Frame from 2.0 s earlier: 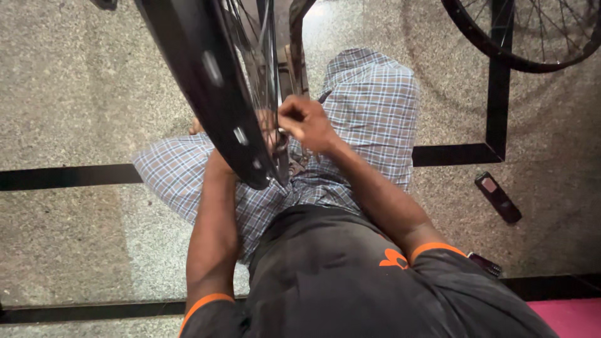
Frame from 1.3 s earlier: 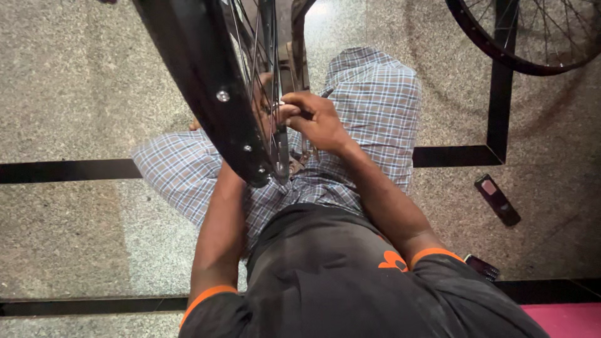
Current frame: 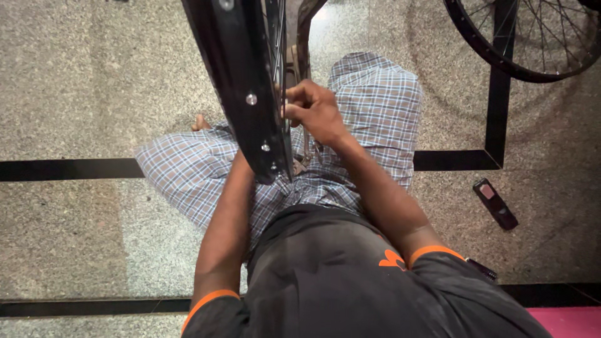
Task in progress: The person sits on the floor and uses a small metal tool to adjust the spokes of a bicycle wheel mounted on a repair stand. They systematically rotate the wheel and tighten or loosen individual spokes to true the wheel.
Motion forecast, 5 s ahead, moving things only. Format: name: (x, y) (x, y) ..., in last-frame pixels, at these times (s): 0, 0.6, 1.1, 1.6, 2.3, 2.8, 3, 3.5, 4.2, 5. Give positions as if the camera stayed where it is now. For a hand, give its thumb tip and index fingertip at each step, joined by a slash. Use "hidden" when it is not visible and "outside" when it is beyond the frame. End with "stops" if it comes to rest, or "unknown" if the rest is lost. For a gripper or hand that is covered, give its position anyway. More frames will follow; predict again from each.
black spoked bicycle wheel: (246, 83) (244, 82) (250, 81) (250, 84) (242, 83) (242, 79) (244, 78) (237, 78) (246, 79) (272, 84)
small metal ring spoke wrench: (285, 106) (285, 110) (290, 112) (289, 113) (287, 113) (286, 151) (286, 153) (282, 107) (307, 89) (292, 106)
left hand: (284, 112)/(284, 103) (280, 115)/(284, 95) (286, 121)/(283, 101) (286, 123)/(289, 97) (295, 120)/(284, 121) (278, 151)/(289, 139) (274, 147)/(288, 141) (292, 109)/(274, 103) (290, 96)/(279, 68) (277, 114)/(279, 109)
right hand: (284, 107)/(287, 100) (291, 120)/(287, 101) (292, 122)/(291, 110) (291, 126)/(291, 117) (296, 117)/(292, 109) (294, 179)/(286, 161) (292, 181)/(301, 162) (293, 118)/(289, 96) (312, 92)/(308, 69) (280, 114)/(289, 107)

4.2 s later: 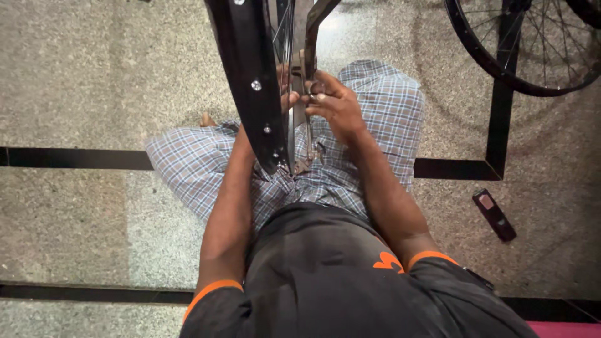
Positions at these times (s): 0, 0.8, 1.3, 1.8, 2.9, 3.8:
black spoked bicycle wheel: (255, 80) (280, 87) (262, 84) (269, 80) (260, 86) (269, 83)
small metal ring spoke wrench: (315, 93) (299, 108) (290, 117) hidden (305, 111) hidden
left hand: (298, 99)/(288, 71) (284, 115)/(287, 111) (294, 122)/(284, 118) (267, 149)/(289, 152) (295, 100)/(290, 81) (286, 114)/(286, 108)
right hand: (320, 96)/(317, 73) (287, 116)/(296, 109) (294, 122)/(289, 111) (288, 169)/(290, 154) (306, 109)/(300, 99) (287, 112)/(290, 99)

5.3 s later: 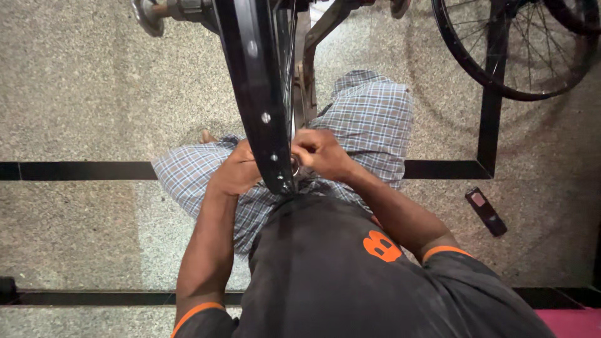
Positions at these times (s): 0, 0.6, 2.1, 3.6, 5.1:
small metal ring spoke wrench: (294, 164) (286, 128) hidden hidden hidden
left hand: (280, 162)/(293, 157) (303, 135)/(298, 127) (298, 127)/(292, 119) (265, 138)/(265, 132) (283, 155)/(278, 141)
right hand: (294, 151)/(295, 156) (284, 125)/(288, 119) (295, 135)/(287, 119) (293, 95)/(304, 88) (294, 93)/(302, 89)

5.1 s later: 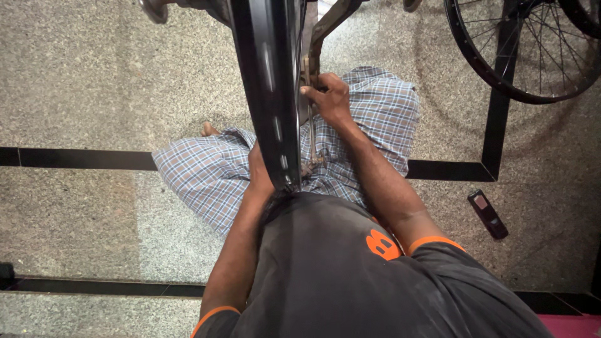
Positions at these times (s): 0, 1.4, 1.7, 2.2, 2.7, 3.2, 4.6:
left hand: (290, 152)/(286, 138) (294, 155)/(288, 145) (299, 157)/(291, 144) (288, 193)/(271, 176) (290, 181)/(284, 179) (289, 151)/(286, 141) (302, 122)/(298, 119)
right hand: (302, 90)/(310, 85) (301, 90)/(308, 87) (301, 90)/(309, 86) (300, 91)/(310, 85) (301, 91)/(310, 82) (327, 83)/(328, 73) (304, 147)/(299, 128)

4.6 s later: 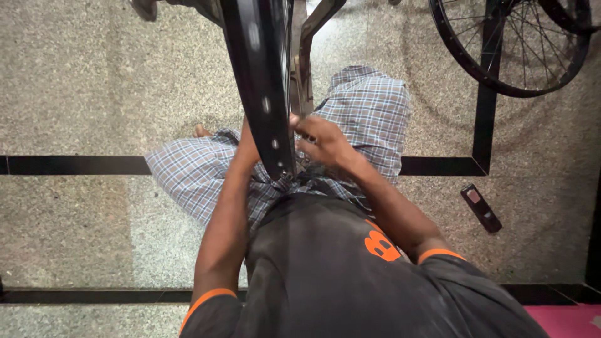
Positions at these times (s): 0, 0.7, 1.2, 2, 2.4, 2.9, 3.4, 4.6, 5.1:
black spoked bicycle wheel: (262, 83) (266, 82) (270, 81) (262, 83) (253, 84) (265, 86) (261, 85) (248, 76) (250, 78)
small metal ring spoke wrench: (306, 139) hidden hidden (311, 90) (292, 105) (293, 112) (296, 122) (310, 100) (293, 100)
left hand: (295, 119)/(291, 116) (300, 120)/(292, 117) (288, 149)/(298, 135) (278, 105)/(279, 93) (280, 92)/(281, 87) (288, 112)/(285, 106) (297, 110)/(282, 112) (290, 87)/(284, 76) (281, 114)/(277, 97)
right hand: (297, 143)/(291, 125) (299, 143)/(289, 125) (303, 176)/(306, 169) (316, 91)/(306, 75) (292, 100)/(288, 92) (288, 110)/(289, 108) (295, 134)/(297, 119) (313, 98)/(304, 90) (293, 98)/(290, 92)

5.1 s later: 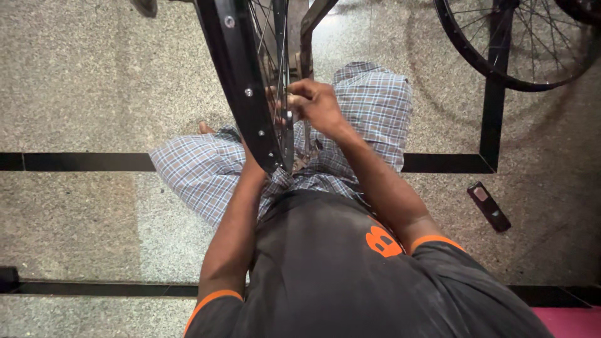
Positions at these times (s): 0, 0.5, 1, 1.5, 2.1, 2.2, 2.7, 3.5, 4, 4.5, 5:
black spoked bicycle wheel: (246, 80) (260, 82) (254, 77) (263, 79) (245, 74) (246, 76) (251, 81) (247, 73) (261, 80) (263, 81) (266, 76)
small metal ring spoke wrench: (290, 100) (290, 112) (304, 125) (299, 118) (294, 110) (310, 96) (287, 105) (295, 134) hidden hidden hidden
left hand: (278, 116)/(273, 99) (283, 110)/(283, 109) (298, 113)/(290, 113) (293, 142)/(289, 138) (277, 81)/(269, 66) (280, 81)/(275, 62) (277, 98)/(276, 92) (293, 116)/(269, 121) (291, 149)/(286, 140) (287, 153)/(294, 134) (294, 125)/(295, 118)
right hand: (290, 98)/(287, 92) (290, 106)/(284, 103) (295, 150)/(294, 130) (299, 168)/(297, 156) (297, 110)/(295, 101) (314, 102)/(304, 88) (288, 107)/(285, 103) (291, 143)/(286, 130) (298, 174)/(297, 163) (296, 171)/(291, 157) (304, 135)/(295, 117)

